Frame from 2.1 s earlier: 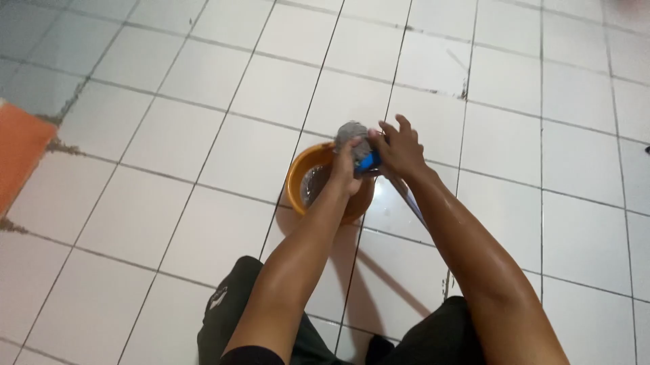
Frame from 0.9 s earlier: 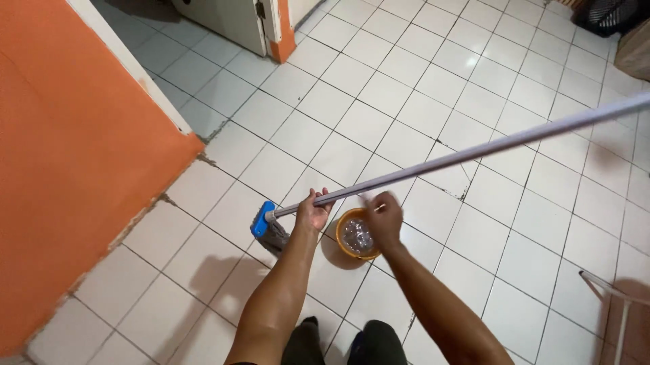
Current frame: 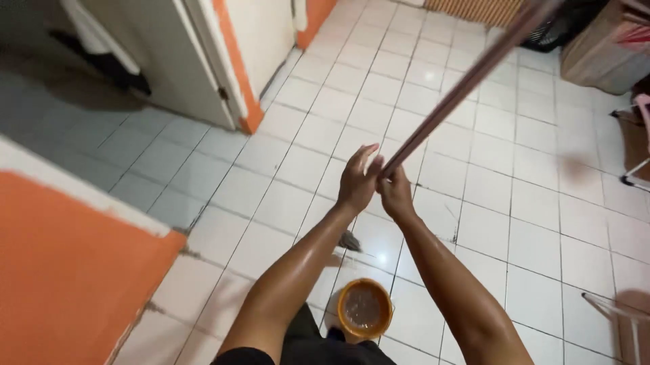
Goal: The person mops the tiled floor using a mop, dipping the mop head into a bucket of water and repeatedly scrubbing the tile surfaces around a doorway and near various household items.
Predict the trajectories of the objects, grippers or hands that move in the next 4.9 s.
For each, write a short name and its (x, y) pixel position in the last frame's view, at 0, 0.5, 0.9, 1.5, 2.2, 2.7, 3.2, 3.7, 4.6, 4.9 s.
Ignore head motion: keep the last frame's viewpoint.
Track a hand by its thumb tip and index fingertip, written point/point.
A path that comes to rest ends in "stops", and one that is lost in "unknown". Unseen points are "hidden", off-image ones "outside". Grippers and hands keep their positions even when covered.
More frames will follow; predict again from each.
string mop with blue fitting and long pale handle: (391, 167) (382, 76) (390, 22) outside outside outside outside outside outside outside
left hand: (380, 153)/(374, 139) (386, 91)/(385, 88) (395, 48)/(392, 50) outside outside outside outside outside outside outside
right hand: (376, 167)/(379, 163) (377, 85)/(393, 53) outside outside outside outside outside outside outside outside

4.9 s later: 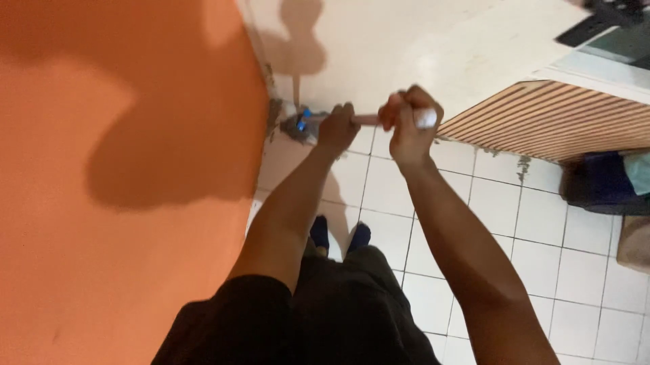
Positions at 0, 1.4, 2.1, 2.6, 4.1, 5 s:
string mop with blue fitting and long pale handle: (353, 120) (345, 163) (415, 175) (371, 165) (406, 185) (329, 165)
left hand: (360, 120)/(352, 115) (346, 164)/(342, 159) (424, 173)/(416, 160) (368, 165)/(362, 145) (435, 189)/(431, 168) (330, 167)/(328, 161)
right hand: (397, 93)/(407, 117) (386, 113)/(396, 137) (441, 153)/(446, 174) (445, 159)/(447, 179) (421, 163)/(430, 178) (364, 113)/(373, 132)

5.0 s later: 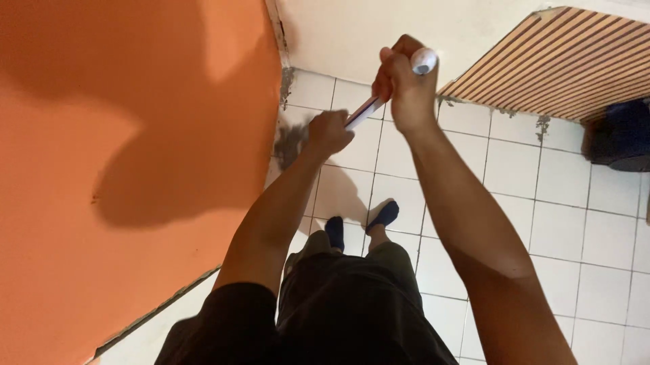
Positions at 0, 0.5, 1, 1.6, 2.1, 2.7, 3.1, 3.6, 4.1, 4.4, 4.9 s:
string mop with blue fitting and long pale handle: (349, 124) (340, 111) (391, 127) (428, 123) (469, 110) (528, 84) (542, 55) (587, 63) (602, 45) (598, 57) outside
left hand: (348, 132)/(345, 127) (358, 114)/(352, 108) (390, 129)/(388, 130) (435, 131)/(422, 122) (464, 117)/(452, 114) (500, 106)/(498, 98) (526, 78)/(525, 58) (558, 93)/(554, 87) (573, 70)/(571, 62) (557, 78)/(554, 72) (645, 83)/(638, 77)
right hand: (387, 53)/(397, 72) (347, 91)/(359, 111) (425, 50)/(432, 72) (466, 67)/(476, 88) (516, 77)/(520, 96) outside/(618, 13) (605, 18)/(606, 36) outside outside outside outside

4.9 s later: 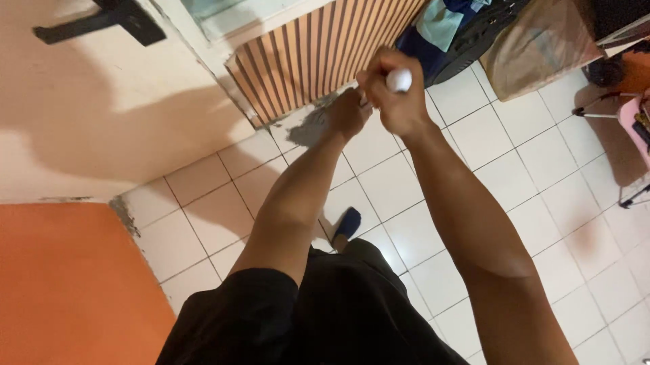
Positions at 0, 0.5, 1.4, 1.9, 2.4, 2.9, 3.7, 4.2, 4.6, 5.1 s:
string mop with blue fitting and long pale handle: (357, 105) (364, 98) (398, 91) (447, 55) (512, 43) (498, 37) (323, 133) (402, 104) (360, 133) (327, 154)
left hand: (372, 104)/(365, 99) (359, 104)/(351, 92) (389, 104)/(378, 91) (437, 65)/(424, 47) (493, 66)/(483, 51) (480, 49)/(473, 43) (320, 125)/(312, 125) (411, 96)/(403, 95) (359, 132)/(349, 130) (319, 149)/(312, 147)
right hand: (366, 79)/(377, 91) (419, 43)/(426, 51) (474, 21)/(472, 30) (530, 5)/(530, 11) outside outside (367, 96)/(371, 103) (392, 78)/(405, 75) (394, 95)/(403, 92) (369, 113)/(374, 119)

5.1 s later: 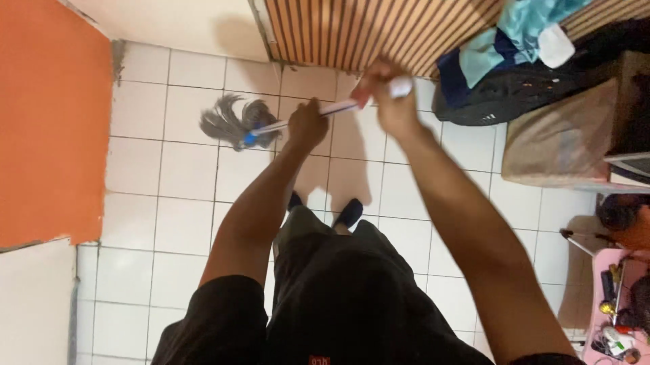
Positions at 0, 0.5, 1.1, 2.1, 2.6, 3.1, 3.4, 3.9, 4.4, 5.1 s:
string mop with blue fitting and long pale handle: (319, 113) (399, 125) (267, 125) (471, 113) (385, 106) (556, 139) (575, 164) (616, 170) (621, 148) outside
left hand: (320, 114)/(316, 109) (410, 128)/(398, 125) (274, 126)/(268, 117) (462, 123)/(451, 119) (382, 109)/(373, 101) (532, 149)/(523, 139) (550, 167)/(547, 151) (574, 179)/(568, 163) (579, 162)/(574, 152) outside
right hand: (370, 82)/(369, 89) (386, 69)/(393, 80) (307, 95)/(305, 101) (513, 64)/(518, 78) (455, 87)/(455, 91) outside outside outside outside outside

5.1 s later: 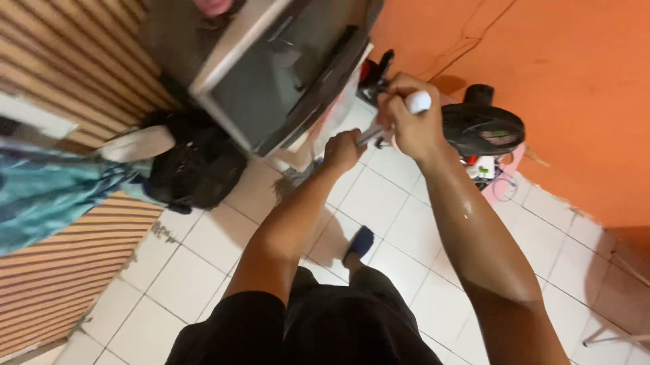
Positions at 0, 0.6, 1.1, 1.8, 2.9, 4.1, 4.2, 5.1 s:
string mop with blue fitting and long pale handle: (360, 140) (411, 87) (432, 29) (437, 38) (499, 18) (495, 19) (491, 21) (404, 99)
left hand: (367, 143)/(360, 139) (407, 101)/(395, 102) (425, 52)/(423, 50) (445, 42)/(433, 42) (507, 18)/(505, 14) (502, 20)/(495, 15) (495, 24)/(494, 15) (391, 112)/(376, 105)
right hand: (394, 93)/(394, 100) (456, 18)/(461, 19) outside (517, 19)/(512, 11) (488, 61)/(482, 59) (490, 64)/(496, 61) (499, 43)/(500, 46) (457, 40)/(469, 45)

